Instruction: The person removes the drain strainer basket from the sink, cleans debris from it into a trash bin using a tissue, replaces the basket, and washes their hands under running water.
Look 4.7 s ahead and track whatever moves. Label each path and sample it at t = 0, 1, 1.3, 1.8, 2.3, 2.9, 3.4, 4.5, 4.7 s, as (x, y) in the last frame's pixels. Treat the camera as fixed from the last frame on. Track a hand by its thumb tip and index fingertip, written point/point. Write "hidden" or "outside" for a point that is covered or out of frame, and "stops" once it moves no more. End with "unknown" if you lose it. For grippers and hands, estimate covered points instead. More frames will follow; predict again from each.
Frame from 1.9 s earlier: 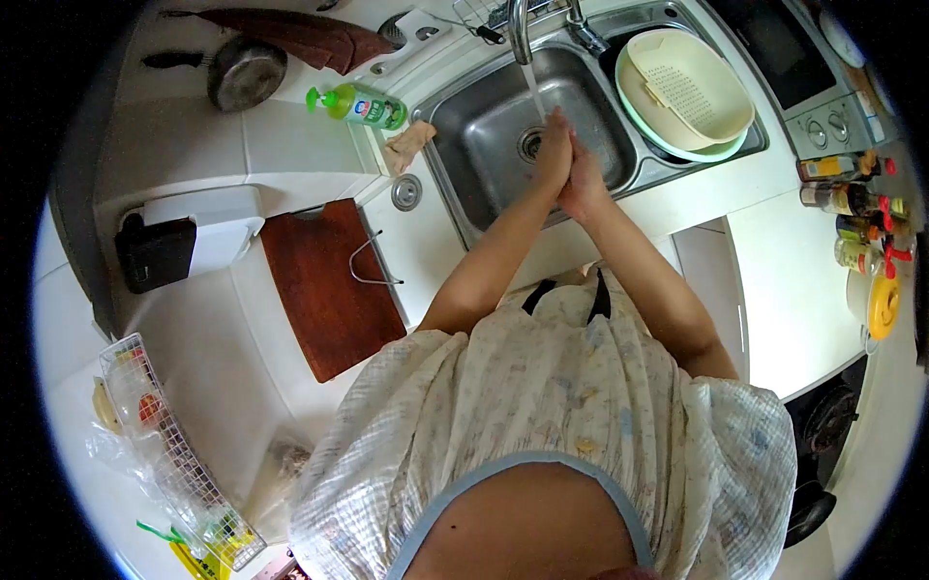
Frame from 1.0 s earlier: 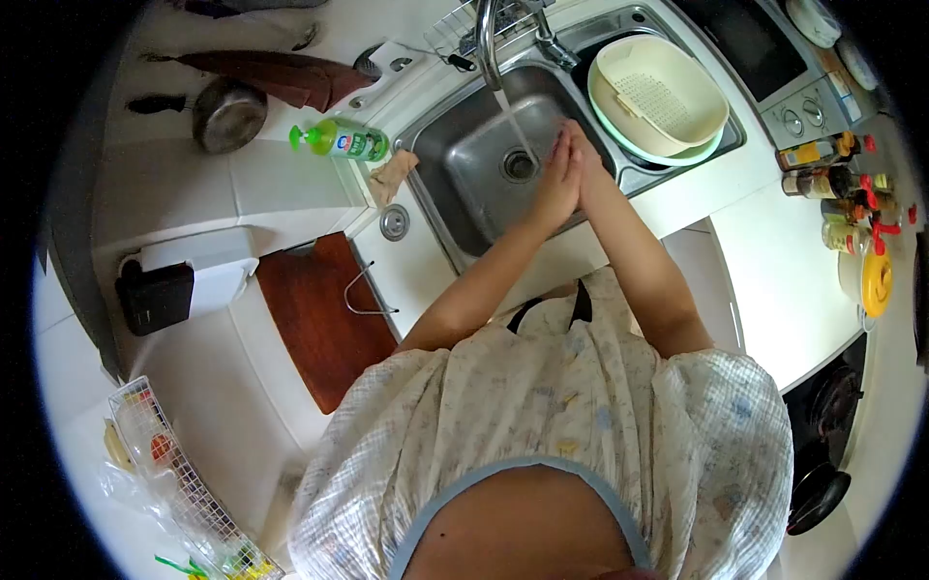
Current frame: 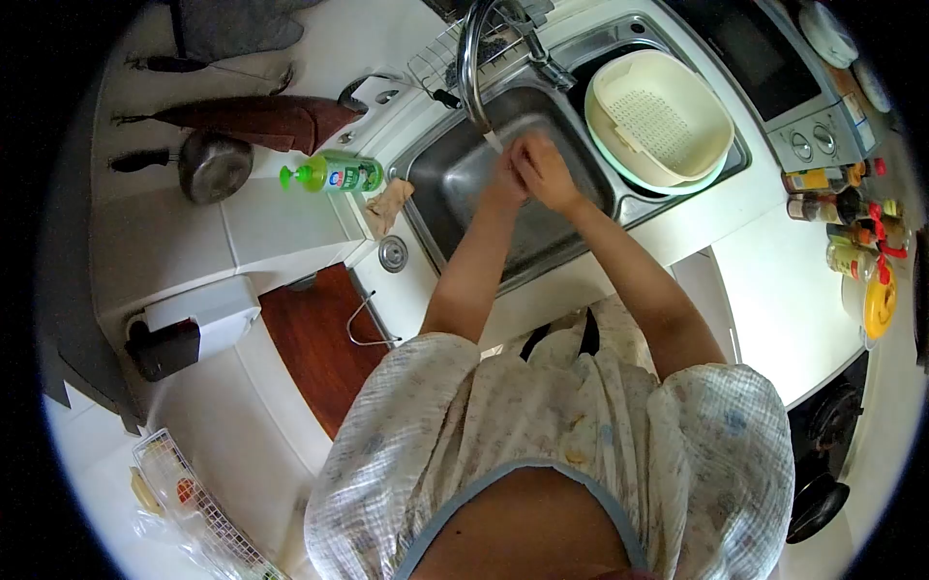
left hand: (513, 134)/(531, 138) (505, 153)/(491, 161) (505, 125)/(501, 142) (514, 135)/(516, 135) (522, 137)/(508, 146) (494, 135)/(508, 119) (522, 151)/(515, 133) (460, 174)/(471, 163) (471, 164)/(477, 159)
right hand: (510, 156)/(517, 147) (496, 128)/(467, 142) (501, 127)/(477, 135) (498, 130)/(489, 132) (522, 126)/(503, 135) (525, 122)/(507, 129) (516, 116)/(487, 126) (481, 119)/(463, 118) (471, 132)/(459, 136)

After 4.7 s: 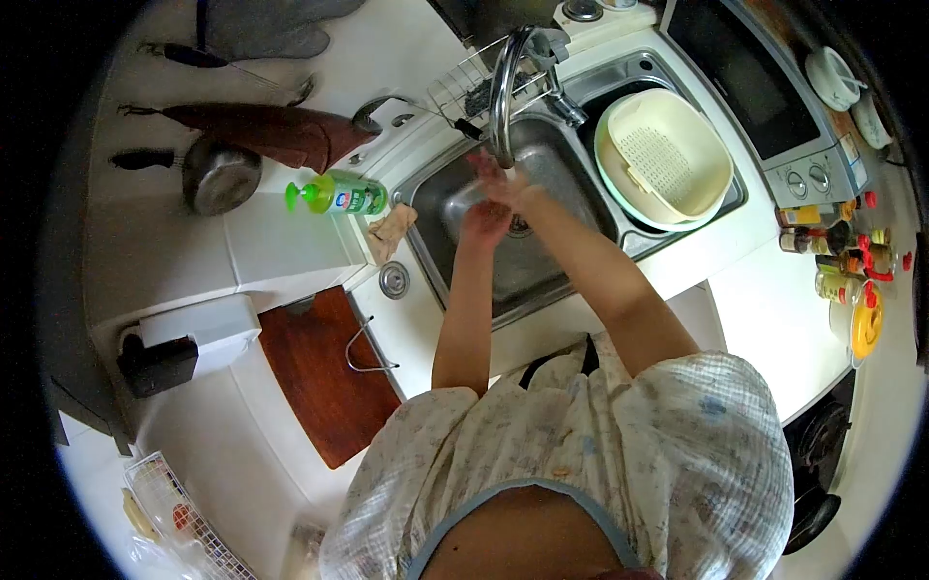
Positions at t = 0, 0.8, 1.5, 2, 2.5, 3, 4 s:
left hand: (482, 196)/(489, 191) (511, 151)/(516, 143) (500, 181)/(495, 188) (533, 159)/(540, 157) (537, 161)/(532, 148) (547, 187)/(544, 171) (509, 165)/(530, 160)
right hand: (486, 164)/(473, 168) (518, 172)/(501, 176) (495, 161)/(473, 178) (552, 162)/(542, 172) (538, 153)/(522, 145) (497, 173)/(486, 172) (549, 181)/(559, 178)

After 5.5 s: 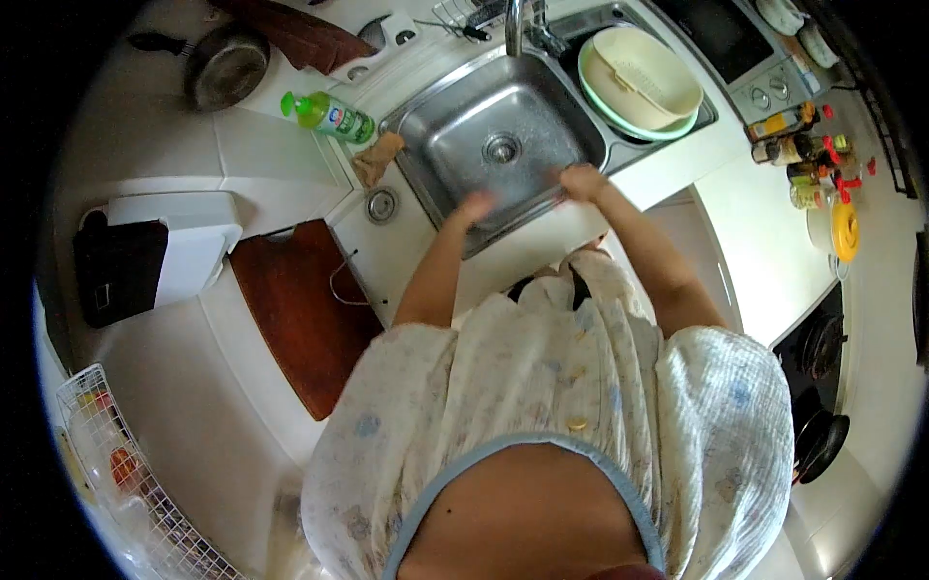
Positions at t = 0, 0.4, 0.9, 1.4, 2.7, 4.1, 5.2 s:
left hand: (488, 188)/(482, 178) (419, 126)/(401, 139) (417, 153)/(406, 147) (485, 198)/(474, 183) (602, 341)/(591, 317) unknown
right hand: (559, 183)/(545, 169) (561, 96)/(577, 96) (564, 125)/(571, 116) (526, 184)/(524, 157) (648, 411)/(655, 386) unknown

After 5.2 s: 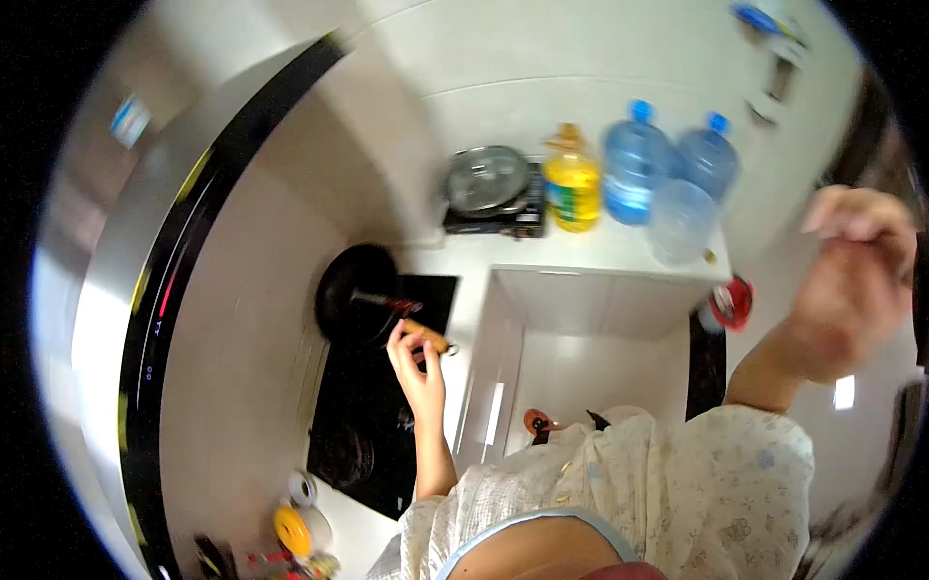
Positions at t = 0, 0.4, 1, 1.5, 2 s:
left hand: (429, 344)/(424, 335) (734, 279)/(733, 264) (868, 228)/(873, 207) (873, 138)/(873, 116) (840, 96)/(839, 80)

